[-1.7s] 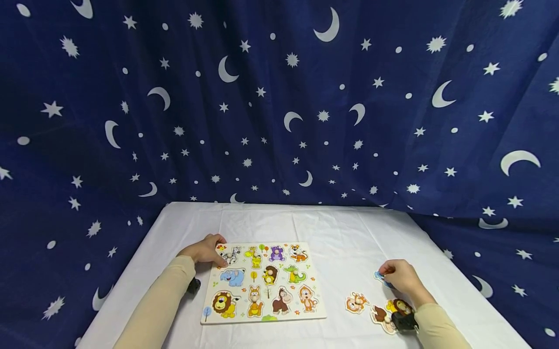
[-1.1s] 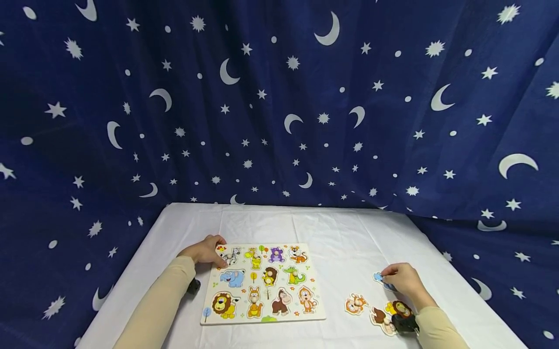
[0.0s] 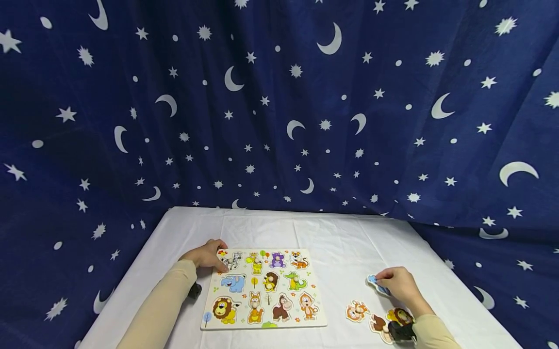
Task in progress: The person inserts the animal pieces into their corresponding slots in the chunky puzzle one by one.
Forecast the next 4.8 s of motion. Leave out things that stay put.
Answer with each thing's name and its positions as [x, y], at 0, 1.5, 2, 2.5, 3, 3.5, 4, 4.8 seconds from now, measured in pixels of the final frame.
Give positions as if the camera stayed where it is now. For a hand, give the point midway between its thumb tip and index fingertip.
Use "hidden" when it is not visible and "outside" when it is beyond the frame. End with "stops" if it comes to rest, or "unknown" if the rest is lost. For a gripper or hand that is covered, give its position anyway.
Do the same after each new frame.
blue elephant puzzle piece: [378, 284] [348, 275] [334, 274] [314, 277] [300, 277] [286, 276] [269, 277] [251, 282]
right hand: [386, 285] [355, 276] [339, 276] [318, 278] [303, 279] [288, 278] [272, 279] [252, 283]

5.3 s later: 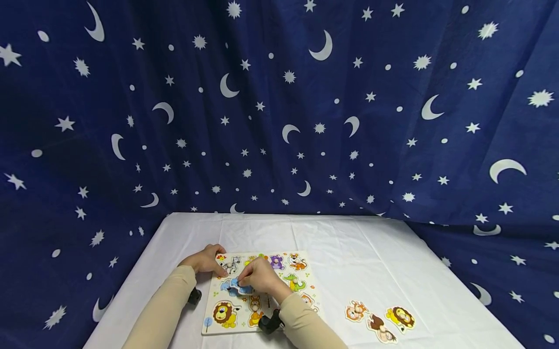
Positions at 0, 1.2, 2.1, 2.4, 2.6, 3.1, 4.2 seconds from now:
right hand: [243, 287] [233, 290] [234, 290] [232, 290] [232, 291] [236, 283] [280, 283]

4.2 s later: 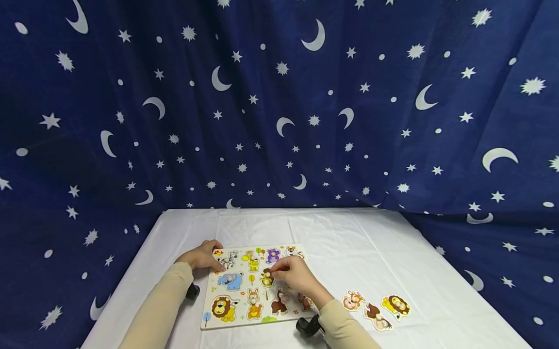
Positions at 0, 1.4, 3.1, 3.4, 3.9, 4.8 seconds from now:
yellow lion puzzle piece: [396, 306] [396, 306] [390, 305] [390, 304] [387, 304] [374, 295]
right hand: [277, 277] [360, 290] [401, 304] [400, 304] [397, 305] [383, 296]

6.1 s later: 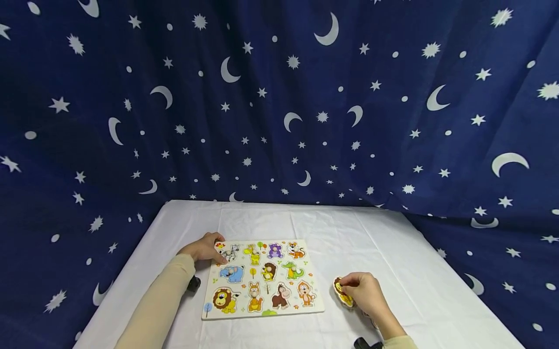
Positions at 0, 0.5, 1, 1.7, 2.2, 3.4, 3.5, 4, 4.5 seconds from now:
yellow lion puzzle piece: [344, 292] [328, 289] [308, 287] [275, 288] [257, 287] [226, 301] stops
right hand: [349, 292] [332, 290] [311, 287] [276, 289] [259, 290] [227, 301] stops

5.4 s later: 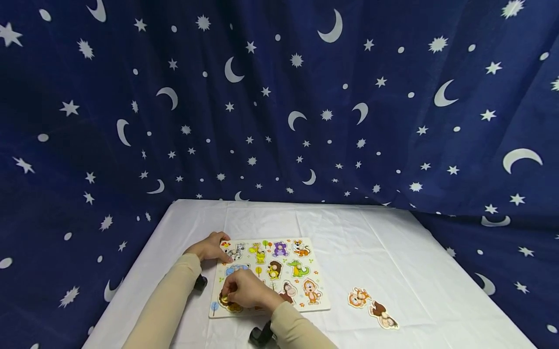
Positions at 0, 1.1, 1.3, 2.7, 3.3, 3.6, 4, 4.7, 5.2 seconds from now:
orange monkey puzzle piece: [359, 298] [359, 298] [359, 298] [359, 298] [357, 301] [357, 300] [356, 302] [349, 297] [347, 295]
right hand: [231, 302] [236, 302] [246, 299] [354, 297] [366, 307] [366, 307] [367, 310] [358, 305] [351, 301]

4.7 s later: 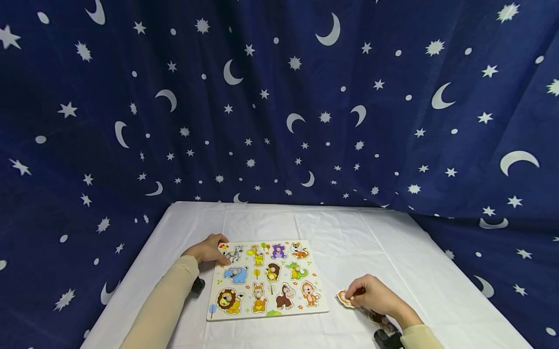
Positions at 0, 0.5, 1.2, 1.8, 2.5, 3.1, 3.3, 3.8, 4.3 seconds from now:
orange monkey puzzle piece: [348, 300] [346, 297] [336, 292] [325, 290] [315, 291] [310, 292] stops
right hand: [357, 307] [350, 303] [339, 298] [329, 295] [319, 296] [314, 297] [314, 298] [313, 300] [322, 296]

